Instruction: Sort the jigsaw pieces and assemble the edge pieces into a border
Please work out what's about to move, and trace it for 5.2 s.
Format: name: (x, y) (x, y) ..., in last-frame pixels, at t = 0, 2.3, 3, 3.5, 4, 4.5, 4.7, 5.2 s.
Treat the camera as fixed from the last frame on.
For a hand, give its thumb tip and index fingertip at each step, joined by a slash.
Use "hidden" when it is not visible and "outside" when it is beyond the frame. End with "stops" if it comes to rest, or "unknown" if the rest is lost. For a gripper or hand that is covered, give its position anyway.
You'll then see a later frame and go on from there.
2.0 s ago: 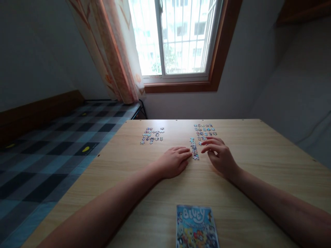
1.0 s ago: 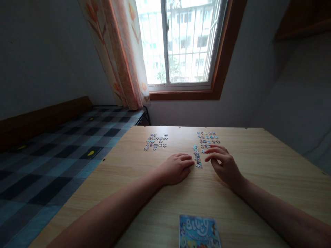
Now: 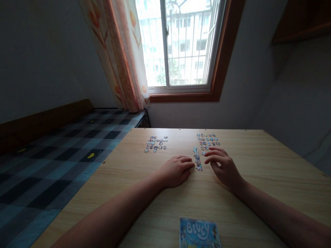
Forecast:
small pinkish jigsaw edge piece: hidden hidden (188, 167) (190, 168) (193, 168) (194, 169) (193, 169) (199, 168)
right hand: (211, 159)/(206, 165) (252, 230)/(243, 241) (212, 166)/(206, 171) (208, 164)/(200, 166) (206, 166)/(200, 168) stops

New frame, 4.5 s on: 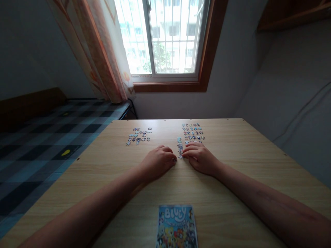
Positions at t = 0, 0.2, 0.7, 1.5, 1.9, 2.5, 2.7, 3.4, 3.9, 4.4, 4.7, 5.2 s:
small pinkish jigsaw edge piece: (175, 160) (174, 160) (179, 158) (181, 155) (182, 155) (183, 161) stops
left hand: (175, 161)/(178, 162) (174, 162)/(177, 162) (180, 162)/(181, 160) (183, 161)/(183, 162) (184, 162)/(182, 163) (174, 156)/(178, 157) (175, 157)/(180, 158) (183, 159)/(182, 155) (181, 158)/(180, 157) (179, 157)/(177, 159) (178, 160)/(173, 166) (177, 163)/(172, 167)
right hand: (187, 156)/(182, 160) (187, 156)/(182, 160) (187, 156)/(181, 160) (190, 156)/(179, 151) (189, 156)/(179, 152) (190, 155)/(185, 159) (190, 155)/(186, 160) (192, 156)/(189, 161) (192, 156)/(188, 162) (192, 157)/(188, 162) (189, 157)/(186, 163) (188, 158)/(185, 164)

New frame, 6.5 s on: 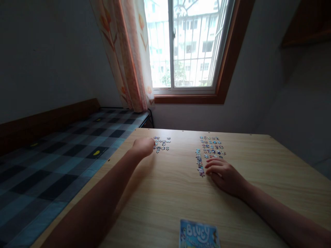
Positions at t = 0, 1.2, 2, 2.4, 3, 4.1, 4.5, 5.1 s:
small dark purple jigsaw edge piece: hidden (202, 189) (204, 185) (204, 180) (204, 175) stops
left hand: (151, 148)/(155, 147) (195, 191)/(200, 195) (200, 184)/(201, 185) (201, 178)/(201, 179) (203, 174)/(201, 175) stops

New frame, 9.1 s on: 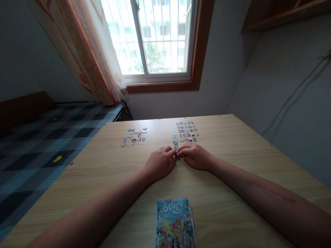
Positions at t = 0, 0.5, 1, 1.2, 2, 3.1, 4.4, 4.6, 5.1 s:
left hand: (175, 158)/(176, 158) (175, 158)/(176, 158) (175, 158)/(176, 158) (175, 158)/(176, 158) (175, 158)/(176, 158) (172, 157)/(175, 158) (174, 159)/(171, 165) (174, 160)/(170, 165) (174, 161)/(168, 167)
right hand: (185, 156)/(178, 160) (185, 156)/(178, 160) (185, 155)/(178, 160) (185, 155)/(178, 160) (184, 155)/(178, 159) (186, 151)/(181, 157) (189, 151)/(185, 157) stops

